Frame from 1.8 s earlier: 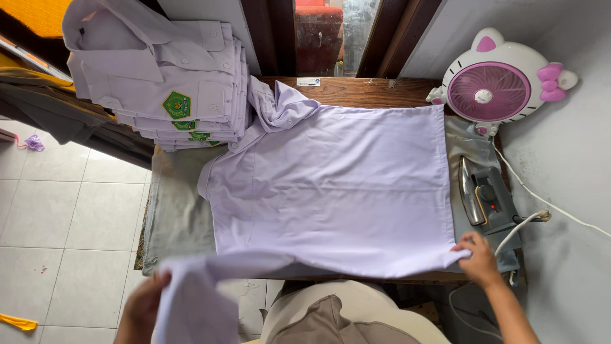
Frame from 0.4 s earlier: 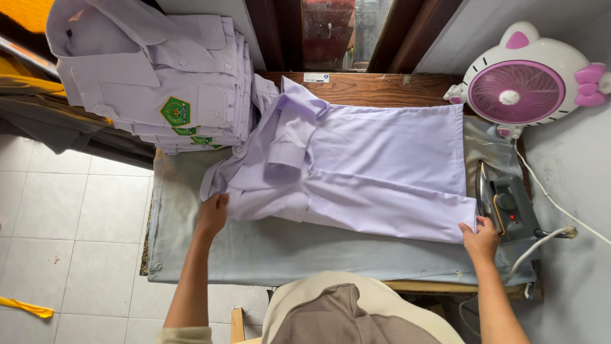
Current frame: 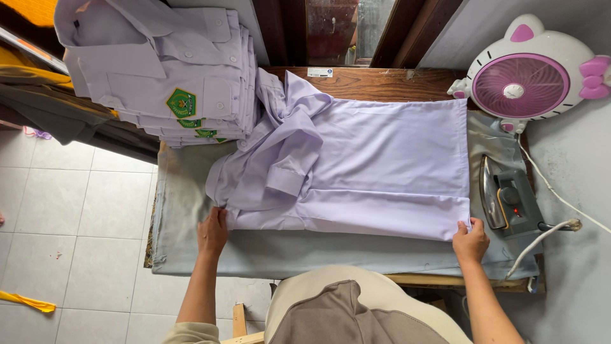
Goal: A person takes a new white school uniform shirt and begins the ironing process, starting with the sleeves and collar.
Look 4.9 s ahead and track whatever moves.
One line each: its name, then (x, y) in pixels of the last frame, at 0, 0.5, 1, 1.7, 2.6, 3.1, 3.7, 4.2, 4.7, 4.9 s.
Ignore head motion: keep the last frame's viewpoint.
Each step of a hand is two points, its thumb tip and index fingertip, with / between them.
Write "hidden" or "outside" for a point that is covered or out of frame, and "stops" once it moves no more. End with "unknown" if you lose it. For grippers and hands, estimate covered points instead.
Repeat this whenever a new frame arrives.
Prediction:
grey electric iron: (506, 196) (506, 196) (506, 196) (506, 196) (506, 196) (506, 194) (457, 210) (459, 219) (434, 225) (424, 208)
left hand: (224, 215)/(223, 220) (266, 220)/(254, 204) (306, 227)/(301, 206) (234, 210)/(226, 212) (313, 231)/(297, 209) (303, 229)/(296, 209) stops
right hand: (462, 225)/(472, 224) (452, 226)/(470, 220) (411, 222)/(421, 207) (428, 197)/(434, 197) (474, 209)/(485, 217) (499, 178)/(519, 195) (444, 214)/(472, 220) (445, 225)/(469, 227) (419, 232)/(441, 229) (407, 210)/(432, 211)

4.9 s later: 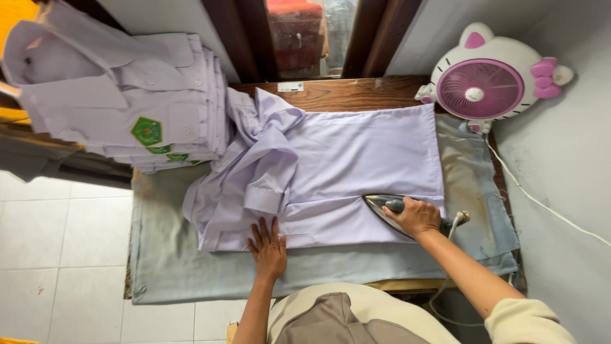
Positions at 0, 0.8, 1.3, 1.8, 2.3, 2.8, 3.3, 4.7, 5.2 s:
white long-sleeved uniform shirt: (315, 180) (322, 182) (320, 182) (318, 178) (318, 178) (317, 178) (316, 179) (321, 187) (325, 211)
grey electric iron: (401, 212) (289, 238) (252, 238) (257, 239) (329, 217) (375, 232) (473, 245) (495, 201) (495, 201)
left hand: (283, 241)/(276, 223) (212, 247)/(206, 249) (200, 249)/(198, 245) (206, 248)/(200, 247) (207, 249)/(200, 248) (206, 249)/(198, 248) (201, 247)/(194, 245) (214, 256)/(209, 258) (223, 284)/(188, 278)
right hand: (383, 216)/(408, 215) (267, 258)/(283, 245) (228, 253)/(244, 243) (234, 253)/(252, 243) (311, 229)/(329, 222) (355, 239)/(379, 236) (460, 230)/(483, 248) (442, 206)/(453, 207) (405, 220)/(422, 210)

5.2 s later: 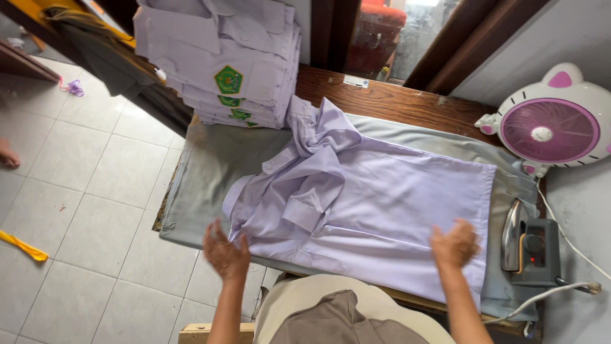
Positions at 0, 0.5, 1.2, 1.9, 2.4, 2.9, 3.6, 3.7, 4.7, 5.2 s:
left hand: (247, 243)/(220, 227) (268, 233)/(249, 214) (264, 228)/(254, 224) (257, 227)/(254, 226) (259, 224)/(262, 211) (259, 236)/(269, 236) (255, 246)/(263, 242) (255, 250)/(267, 239) (327, 200)/(328, 178) (330, 115)/(325, 107)
right hand: (435, 236)/(456, 230) (325, 204)/(332, 206) (343, 189)/(341, 193) (424, 223)/(427, 214) (456, 284)/(454, 269) (434, 261)/(440, 268) (435, 259)/(445, 261) (435, 260)/(446, 261) (439, 178)/(438, 175) (435, 144)/(439, 144)

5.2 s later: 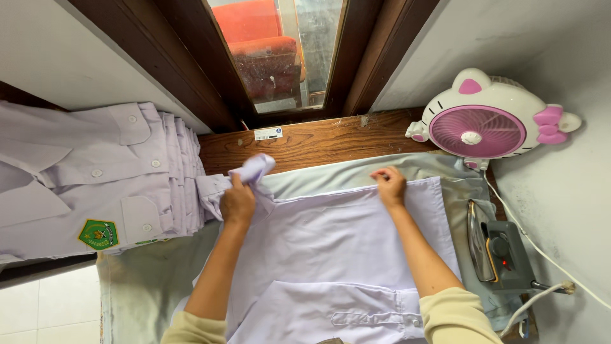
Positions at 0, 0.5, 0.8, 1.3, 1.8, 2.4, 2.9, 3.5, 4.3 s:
grey electric iron: (495, 248) (495, 248) (495, 248) (495, 248) (495, 248) (488, 241) (426, 244) (408, 220) (363, 214)
left hand: (247, 192)/(239, 182) (272, 259)/(281, 247) (217, 239)/(222, 232) (194, 263)/(184, 249) (189, 266)/(191, 272) (248, 286)/(238, 263) (250, 282)/(230, 249) stops
right hand: (370, 177)/(373, 177) (341, 193)/(345, 196) (353, 177)/(354, 182) (376, 285)/(380, 291) outside (487, 227)/(510, 244) (412, 255)/(438, 255) (398, 235)/(415, 224) (349, 225)/(370, 218)

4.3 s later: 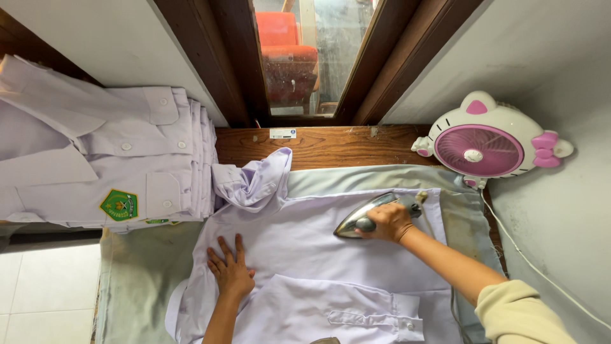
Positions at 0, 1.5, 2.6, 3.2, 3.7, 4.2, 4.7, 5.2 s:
grey electric iron: (370, 219) (295, 228) (220, 245) (217, 276) (207, 291) (239, 255) (222, 266) (243, 260)
left hand: (252, 276)/(237, 241) (228, 269)/(219, 253) (170, 301)/(170, 293) (173, 298)/(171, 293) (179, 298)/(174, 293) (176, 299)/(172, 298) (171, 298)/(169, 299) (170, 300)/(169, 297)
right hand: (357, 228)/(378, 223) (286, 246)/(301, 231) (206, 258)/(226, 244) (228, 301)/(226, 282) (215, 317)/(214, 299) (238, 273)/(246, 253) (218, 280)/(233, 263) (242, 273)/(255, 256)

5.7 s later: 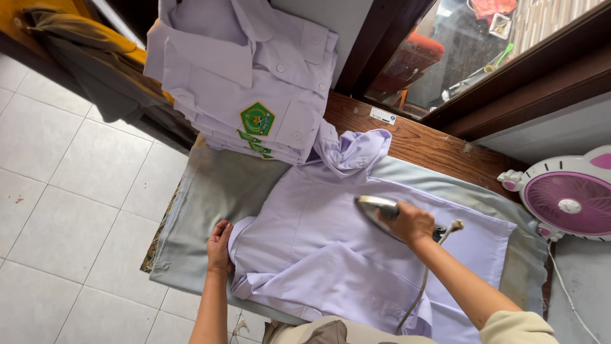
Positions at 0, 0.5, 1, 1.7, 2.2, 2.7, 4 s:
white long-sleeved uniform shirt: (358, 250) (359, 254) (385, 248) (400, 252) (390, 258) (361, 270) (357, 274)
grey electric iron: (391, 218) (395, 225) (487, 253) (538, 287) (532, 280) stops
left hand: (230, 228)/(227, 225) (228, 230)/(225, 225) (323, 204)/(312, 184) (339, 143)/(332, 139) (287, 232)/(307, 226) (246, 328)/(247, 317) (280, 266)/(273, 266)
right hand: (377, 224)/(401, 221) (383, 228)/(404, 229) (479, 242)/(495, 256) (542, 273)/(559, 291) (477, 238)/(480, 213) (488, 308)/(486, 304) (491, 309)/(484, 292)

